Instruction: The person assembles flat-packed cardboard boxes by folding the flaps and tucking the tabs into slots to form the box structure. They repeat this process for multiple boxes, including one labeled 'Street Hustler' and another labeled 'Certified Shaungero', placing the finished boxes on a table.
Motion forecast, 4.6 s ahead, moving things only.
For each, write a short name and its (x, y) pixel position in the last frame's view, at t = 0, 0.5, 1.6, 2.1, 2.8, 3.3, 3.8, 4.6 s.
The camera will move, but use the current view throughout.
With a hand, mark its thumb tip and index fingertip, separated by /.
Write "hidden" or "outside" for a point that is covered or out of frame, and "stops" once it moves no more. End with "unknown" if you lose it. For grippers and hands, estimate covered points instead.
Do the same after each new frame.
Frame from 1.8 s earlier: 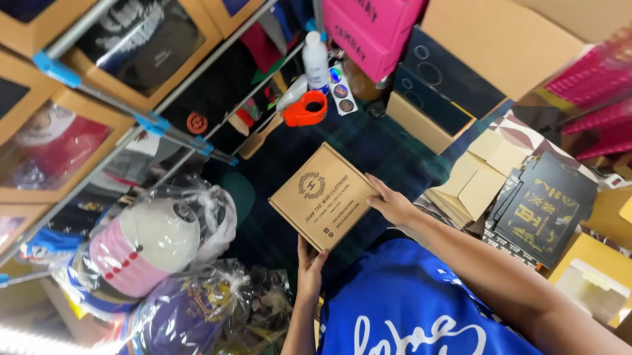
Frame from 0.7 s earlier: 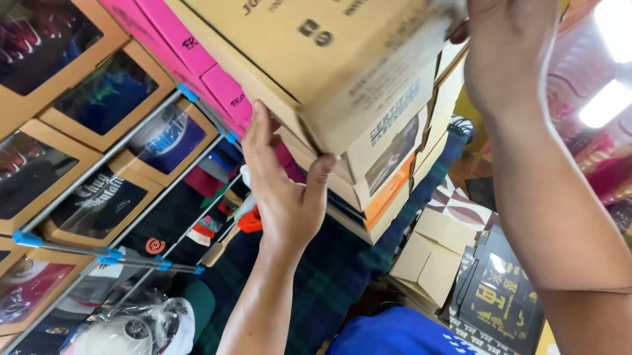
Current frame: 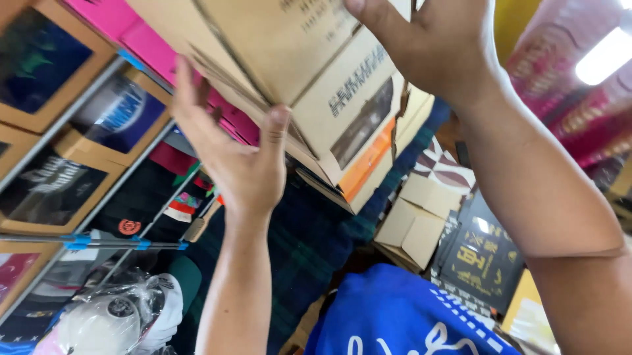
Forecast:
brown Juan clothing printed cardboard box: (267, 35) (275, 62) hidden hidden hidden hidden hidden hidden
brown Hustler folding cardboard box: (415, 222) (415, 222) (415, 222) (424, 217) (424, 212) (425, 252) (301, 303) (169, 316)
left hand: (282, 117)/(184, 69) (347, 219)/(305, 197) (380, 291)/(376, 278) (367, 299)/(364, 287) (359, 305)/(358, 290) (332, 292)/(333, 267) (246, 278)/(248, 257) outside

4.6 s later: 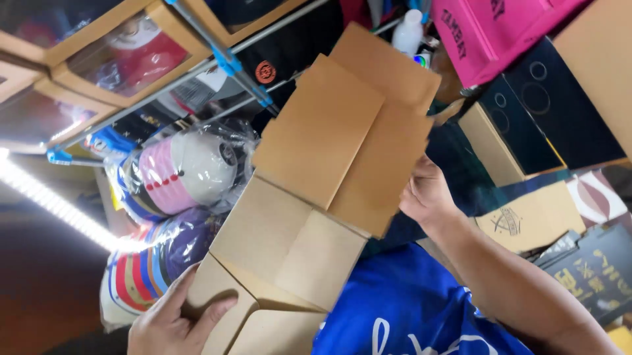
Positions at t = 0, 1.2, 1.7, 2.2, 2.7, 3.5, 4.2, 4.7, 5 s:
brown Hustler folding cardboard box: (311, 197) (336, 157) (332, 148) (331, 153) (338, 149) (338, 149) (343, 154) (347, 154) (346, 148)
left hand: (234, 301)/(205, 261) (345, 209)/(315, 194) (339, 172)/(289, 162) (323, 189)/(294, 166) (334, 185)/(289, 168) (278, 202)/(284, 194) (324, 194)/(297, 190) (332, 213)/(327, 213) (271, 242)/(272, 240)
right hand: (394, 161)/(370, 150) (370, 133)/(380, 111) (325, 181)/(331, 171) (335, 180)/(324, 135) (378, 152)/(374, 150) (423, 133)/(417, 134) (383, 185)/(402, 193) (365, 196)/(360, 182) (401, 173)/(414, 185)

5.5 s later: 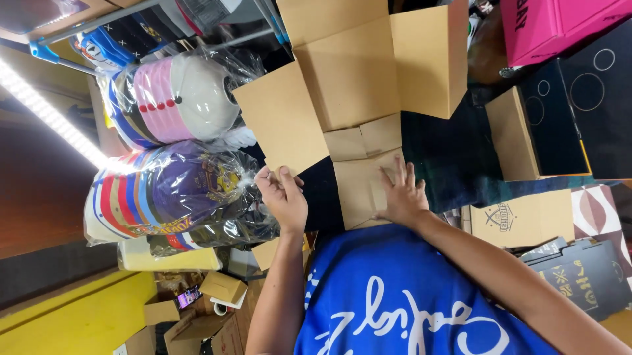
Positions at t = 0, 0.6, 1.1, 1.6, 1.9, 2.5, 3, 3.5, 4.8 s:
brown Hustler folding cardboard box: (355, 108) (367, 116) (349, 115) (387, 158) (436, 153) (323, 131) (336, 88) (335, 103) (366, 137)
left hand: (282, 170)/(279, 168) (331, 184)/(319, 175) (325, 178)/(325, 175) (359, 258)/(369, 238) (441, 222)/(411, 231) (278, 140)/(263, 165) (231, 93)/(250, 65) (271, 108)/(255, 104) (321, 134)/(294, 111)
right hand: (375, 216)/(381, 169) (442, 190)/(440, 191) (418, 205)/(426, 201) (429, 149)/(417, 82) (488, 148)/(459, 106) (505, 125)/(441, 119) (434, 193)/(441, 165) (417, 187)/(405, 188) (436, 164)/(443, 162)

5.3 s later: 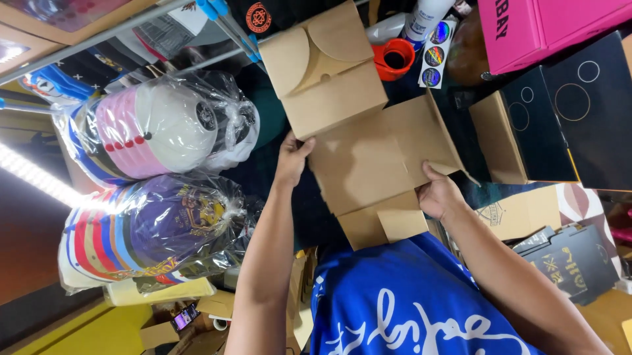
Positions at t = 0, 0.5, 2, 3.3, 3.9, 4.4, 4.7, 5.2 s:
brown Hustler folding cardboard box: (360, 148) (363, 155) (397, 165) (377, 175) (368, 174) (361, 176) (354, 168) (363, 169)
left hand: (315, 135)/(309, 122) (325, 149)/(313, 144) (348, 154)/(338, 132) (328, 162)/(346, 145) (329, 166)/(343, 153) (321, 167)/(327, 143) (312, 160)/(285, 144) (305, 145)/(315, 137)
right hand: (422, 155)/(411, 161) (437, 164)/(432, 163) (438, 179)/(440, 180) (412, 105)/(416, 100) (372, 142)/(349, 127) (369, 124)/(363, 124) (415, 112)/(403, 95) (430, 120)/(415, 104)

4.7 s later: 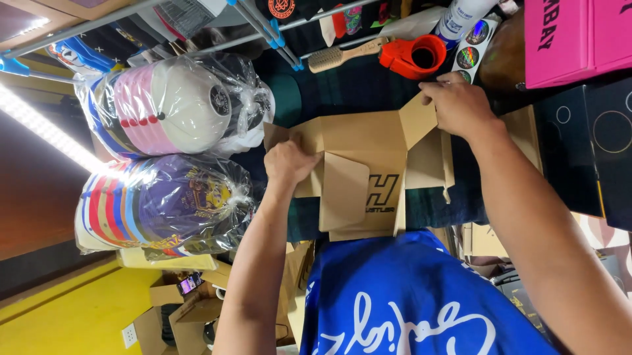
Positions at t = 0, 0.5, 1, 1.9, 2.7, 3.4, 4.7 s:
brown Hustler folding cardboard box: (365, 170) (374, 172) (374, 162) (368, 142) (370, 161) (368, 156) (357, 154)
left hand: (323, 157)/(298, 137) (317, 142)/(328, 135) (325, 121)/(331, 107) (328, 144)/(315, 140) (359, 221)/(342, 200) (338, 238)/(323, 210) (370, 229)/(369, 221)
right hand: (438, 118)/(426, 99) (452, 129)/(438, 111) (415, 135)/(426, 116) (423, 156)/(433, 116) (408, 205)/(412, 192) (429, 232)/(425, 188) (411, 158)/(416, 141)

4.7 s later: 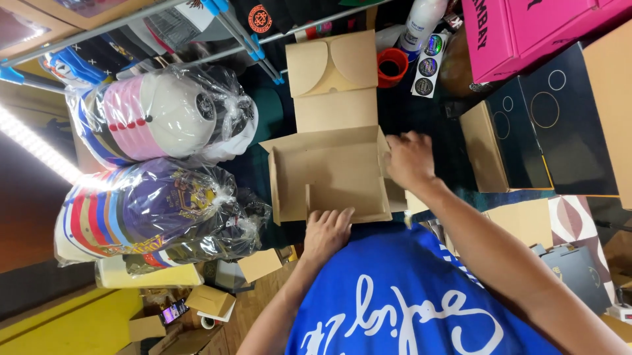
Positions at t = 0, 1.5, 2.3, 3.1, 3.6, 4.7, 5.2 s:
left hand: (351, 222)/(351, 214) (408, 192)/(393, 143) (398, 185)/(391, 162) (377, 168)/(368, 158) (411, 163)/(387, 157) (411, 174)/(402, 182) (413, 168)/(395, 166)
right hand: (387, 156)/(390, 141) (404, 179)/(405, 159) (396, 173)/(397, 158) (392, 177)/(399, 161) (383, 192)/(391, 173) (390, 190)/(383, 158) (395, 192)/(393, 180)

